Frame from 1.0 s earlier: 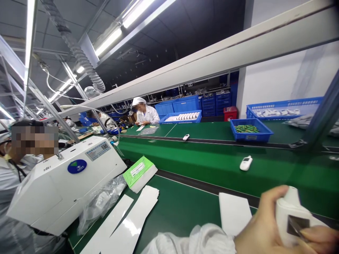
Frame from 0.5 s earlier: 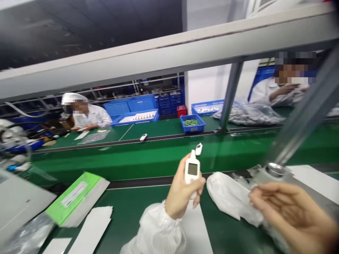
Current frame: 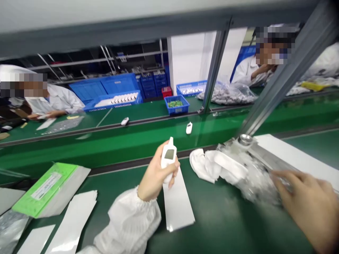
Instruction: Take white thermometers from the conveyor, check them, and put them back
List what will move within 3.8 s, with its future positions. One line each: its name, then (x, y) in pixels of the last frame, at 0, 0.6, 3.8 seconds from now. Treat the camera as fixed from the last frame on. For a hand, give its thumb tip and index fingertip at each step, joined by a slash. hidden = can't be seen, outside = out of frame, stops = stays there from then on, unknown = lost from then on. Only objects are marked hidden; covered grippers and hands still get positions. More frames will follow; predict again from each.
white thermometer: (169, 158) (175, 191) (180, 176)
left hand: (183, 162)/(171, 141) (185, 194)/(173, 176) (197, 187)/(187, 157)
right hand: (274, 180)/(274, 178) (193, 212)/(189, 211) (183, 171)/(190, 172)

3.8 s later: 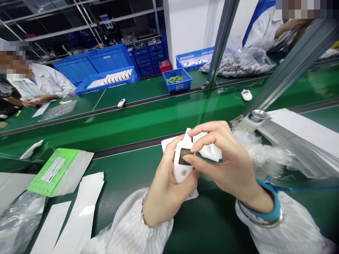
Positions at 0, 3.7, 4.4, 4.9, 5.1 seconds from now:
white thermometer: (183, 159) (205, 80) stops
white thermometer: (32, 150) (128, 105) (164, 124) (159, 115) (166, 121)
small clear protective film: hidden hidden (166, 122) (160, 113) (167, 120)
left hand: (203, 169)/(191, 137) (138, 110)/(132, 110) (179, 120)/(156, 108) (175, 116)/(155, 98) (180, 126)/(166, 103)
right hand: (187, 153)/(195, 154) (174, 125)/(174, 123) (174, 123)/(176, 130) (197, 114)/(198, 117) (175, 126)/(168, 119)

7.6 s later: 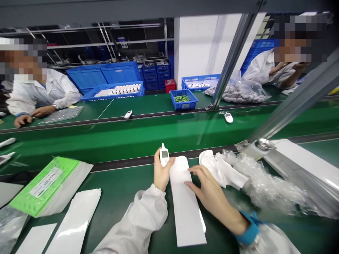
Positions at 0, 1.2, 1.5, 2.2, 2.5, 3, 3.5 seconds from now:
white thermometer: (164, 155) (163, 156) (162, 154) (176, 165) (178, 166) (179, 168) (179, 170)
left hand: (173, 157)/(162, 148) (173, 157)/(162, 150) (174, 156)/(163, 147) (192, 174)/(182, 149) (193, 174)/(182, 150) (195, 176)/(183, 150) (186, 167)/(182, 151)
right hand: (187, 182)/(187, 173) (178, 169)/(177, 167) (174, 166)/(174, 169) (180, 159)/(180, 164) (181, 159)/(181, 164) (181, 160)/(182, 166) (182, 156)/(187, 155)

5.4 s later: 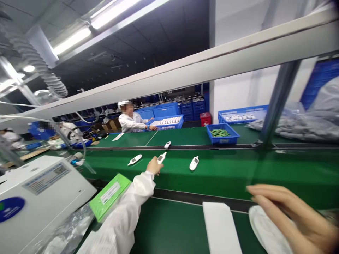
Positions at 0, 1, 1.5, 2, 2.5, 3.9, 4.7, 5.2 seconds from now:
white thermometer: (162, 157) (228, 196) (213, 185) (213, 185) (216, 189) (225, 197) (225, 197) (235, 211)
white wiping cloth: (268, 229) (268, 229) (268, 229) (268, 229) (286, 237) outside outside (256, 205)
left hand: (167, 161)/(164, 161) (244, 203)/(219, 175) (230, 191)/(210, 166) (232, 191)/(214, 168) (237, 199)/(216, 170) (248, 222)/(231, 181) (254, 221)/(231, 181) (256, 246)/(242, 193)
right hand: (253, 199)/(246, 194) (238, 189)/(238, 197) (305, 228)/(312, 219) outside (273, 210)/(272, 218) outside outside (260, 228)/(237, 214)

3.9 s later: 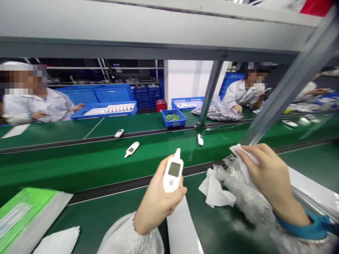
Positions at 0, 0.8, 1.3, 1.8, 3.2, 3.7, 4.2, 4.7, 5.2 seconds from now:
white thermometer: (173, 173) (173, 172) (180, 181) (183, 181) (106, 161) (54, 170) (58, 168) (86, 161) (151, 163)
white thermometer: (132, 149) (132, 149) (132, 149) (132, 149) hidden (141, 214) (160, 148) (179, 142) (179, 142)
white wiping cloth: (245, 162) (254, 164) (195, 170) (205, 164) hidden hidden (220, 191) stops
left hand: (190, 186)/(179, 157) (194, 183)/(179, 157) (195, 200)/(186, 164) (197, 199)/(189, 165) (129, 165)/(113, 153) (94, 169)/(68, 159) (97, 166)/(75, 157) (116, 162)/(100, 153) (164, 173)/(153, 156)
right hand: (237, 151)/(236, 149) (252, 156)/(244, 154) (197, 186)/(182, 183) (208, 169)/(195, 163) unknown

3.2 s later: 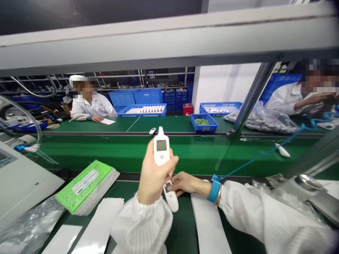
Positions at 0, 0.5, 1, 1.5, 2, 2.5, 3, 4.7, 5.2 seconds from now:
white thermometer: (162, 149) (133, 147) (135, 146) (149, 146) (189, 160) (190, 174) (191, 176) (210, 187) (212, 188)
white thermometer: hidden (173, 205) (193, 148) (216, 146) stops
left hand: (179, 156)/(166, 143) (156, 153)/(140, 141) (158, 151)/(144, 141) (169, 151)/(156, 142) (202, 172)/(191, 154) (202, 183)/(191, 169) (202, 184)/(190, 169) (233, 201)/(206, 169) (233, 202)/(211, 171)

